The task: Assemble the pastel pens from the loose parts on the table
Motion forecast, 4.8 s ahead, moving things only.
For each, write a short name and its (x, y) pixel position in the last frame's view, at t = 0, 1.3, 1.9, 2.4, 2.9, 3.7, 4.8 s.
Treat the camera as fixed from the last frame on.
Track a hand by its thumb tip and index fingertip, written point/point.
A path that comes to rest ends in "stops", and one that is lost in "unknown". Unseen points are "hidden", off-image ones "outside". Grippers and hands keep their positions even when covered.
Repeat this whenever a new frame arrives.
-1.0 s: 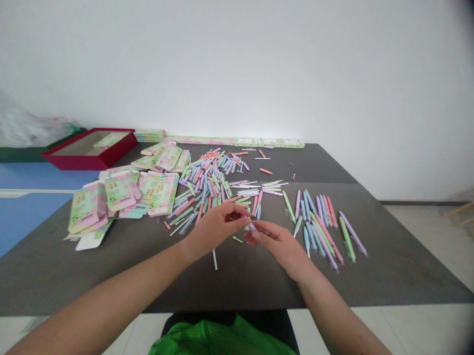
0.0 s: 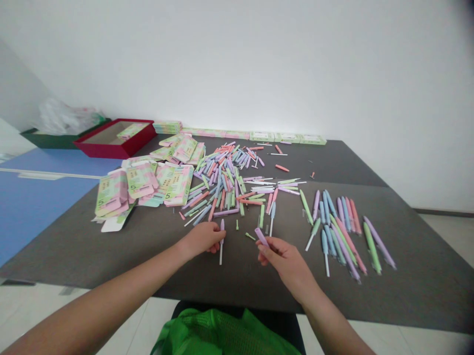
purple pen barrel: (262, 239) (262, 228) (282, 238) (337, 245) (370, 241) (394, 238) (369, 241)
purple pen tip with refill: (222, 235) (247, 209) (263, 214) (321, 226) (356, 226) (372, 214) (352, 216)
left hand: (228, 234)/(221, 241) (255, 216)/(257, 222) (270, 222)/(270, 228) (320, 235)/(317, 242) (352, 244)/(350, 250) (308, 257)/(315, 266) (238, 208)/(248, 203)
right hand: (260, 246)/(255, 247) (263, 241)/(257, 237) (275, 245)/(267, 236) (317, 250)/(312, 247) (353, 253)/(344, 251) (392, 244)/(392, 245) (275, 191)/(273, 192)

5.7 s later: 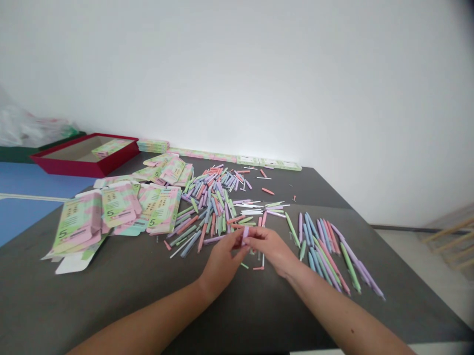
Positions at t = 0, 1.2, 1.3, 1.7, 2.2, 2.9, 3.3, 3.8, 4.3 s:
purple pen tip section: (245, 235) (235, 235) (235, 234) (235, 233) (235, 233) (236, 234) (236, 234) (236, 234) (248, 263)
left hand: (247, 247)/(248, 230) (238, 240)/(242, 238) (238, 239)/(241, 237) (237, 239)/(241, 241) (238, 239)/(241, 242) (239, 240)/(242, 244) (239, 239)/(242, 243) (238, 240)/(242, 244) (250, 267)/(253, 265)
right hand: (244, 241)/(238, 241) (272, 228)/(272, 225) (265, 228)/(264, 223) (264, 209)/(262, 210) (268, 208)/(267, 209) (273, 204)/(270, 206) (269, 208)/(267, 208) (269, 209)/(268, 211) (266, 231)/(268, 232)

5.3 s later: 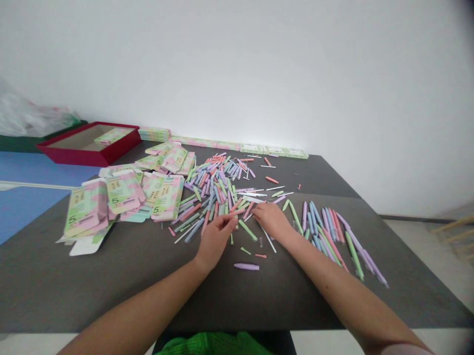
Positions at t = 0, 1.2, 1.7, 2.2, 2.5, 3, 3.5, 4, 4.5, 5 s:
pink pen tip with refill: hidden hidden (257, 216) (246, 231) (234, 217) (230, 213) (227, 211) (228, 213) (225, 211) (231, 213)
pink pen barrel: hidden hidden hidden hidden hidden hidden (253, 212) (250, 231) (246, 225) (251, 229)
left hand: (237, 221)/(238, 222) (228, 235)/(224, 242) (238, 228)/(236, 232) (241, 222)/(243, 226) (230, 212)/(233, 216) (225, 208)/(229, 211) (221, 206)/(224, 209) (227, 207)/(228, 213) (234, 213)/(237, 216) (239, 216)/(243, 219)
right hand: (254, 217)/(251, 217) (258, 202)/(258, 209) (256, 212)/(261, 221) (248, 218)/(246, 235) (249, 204)/(251, 207) (247, 208)/(249, 211) (253, 212)/(252, 222) (258, 240)/(254, 240) (253, 233)/(247, 228) (249, 238)/(246, 231)

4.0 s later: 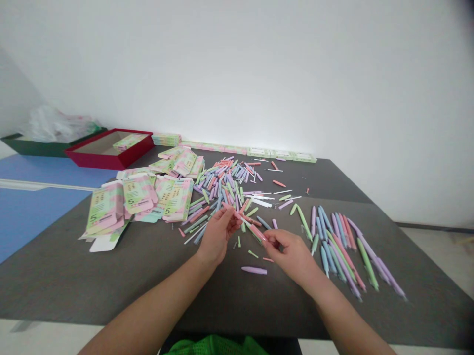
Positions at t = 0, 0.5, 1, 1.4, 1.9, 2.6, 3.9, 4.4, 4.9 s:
pink pen tip with refill: (237, 215) (234, 212) (240, 215) (242, 219) (245, 219) (248, 223) stops
pink pen barrel: (258, 234) (255, 227) (259, 232) (261, 234) (262, 238) (267, 248) (273, 248) (270, 250) (269, 250)
left hand: (235, 209)/(237, 215) (243, 215)/(246, 218) (248, 218)/(252, 221) (250, 220)/(254, 224) (253, 223)/(257, 228) (257, 227)/(260, 230) (249, 221)/(255, 223) stops
right hand: (266, 243)/(262, 243) (262, 235)/(255, 231) (258, 240)/(254, 233) (262, 239)/(259, 232) (266, 235)/(256, 245) (264, 239)/(257, 250) (290, 260)/(277, 250) (286, 268)/(277, 255) (283, 263)/(272, 252)

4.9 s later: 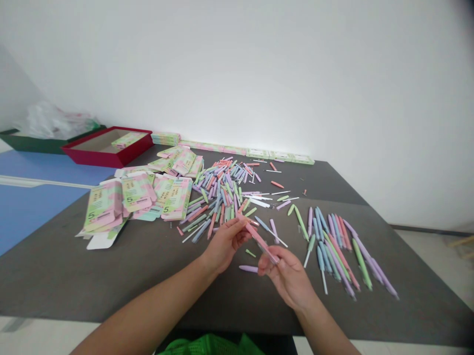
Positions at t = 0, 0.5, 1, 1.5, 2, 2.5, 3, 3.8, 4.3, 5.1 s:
pink pen tip with refill: (247, 225) (240, 220) (243, 223) (251, 228) (254, 228) (247, 224) (249, 225) (368, 242) (365, 243) (358, 242)
pink pen barrel: (266, 248) (262, 244) (258, 246) (260, 256) (267, 258) (267, 248) (268, 250) (390, 259) (380, 262) (373, 266)
left hand: (246, 219)/(253, 223) (244, 218)/(248, 223) (253, 227)/(254, 232) (258, 235)/(257, 219) (257, 230)/(253, 214) (250, 222)/(253, 226) (255, 226)/(255, 230) (269, 247)/(271, 245) (260, 235)/(262, 232) (223, 210)/(225, 207)
right hand: (280, 261)/(269, 250) (277, 256)/(267, 243) (268, 253)/(256, 257) (266, 260)/(254, 264) (270, 260)/(257, 263) (276, 258)/(267, 249) (275, 260)/(264, 267) (390, 262)/(389, 264) (378, 255)/(379, 259) (251, 221)/(252, 223)

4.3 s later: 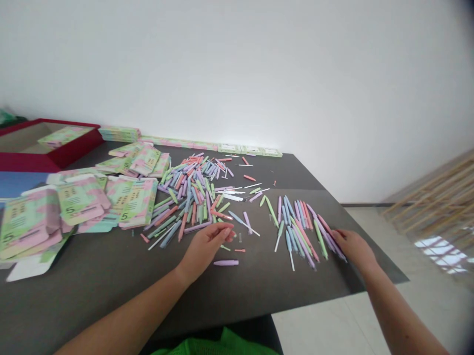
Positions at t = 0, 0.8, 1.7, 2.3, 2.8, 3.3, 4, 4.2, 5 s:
pink pen barrel: (333, 237) (324, 241) stops
pink pen tip section: hidden (216, 216) (197, 214) (200, 216) (208, 227) (212, 239) (204, 223) (208, 224) (218, 231)
left hand: (230, 230)/(233, 227) (190, 210)/(194, 207) (204, 217)/(210, 221) (205, 218)/(210, 224) (209, 232)/(211, 225) (212, 241)/(215, 233) (200, 216)/(209, 214) (209, 222)/(217, 221) (220, 237)/(223, 241)
right hand: (332, 231)/(333, 234) (224, 217)/(225, 220) (232, 197)/(230, 199) (232, 193)/(233, 189) (228, 189)/(228, 191) (224, 205)/(224, 206) (229, 206)/(231, 209) (229, 203)/(228, 207) (226, 216)/(222, 220)

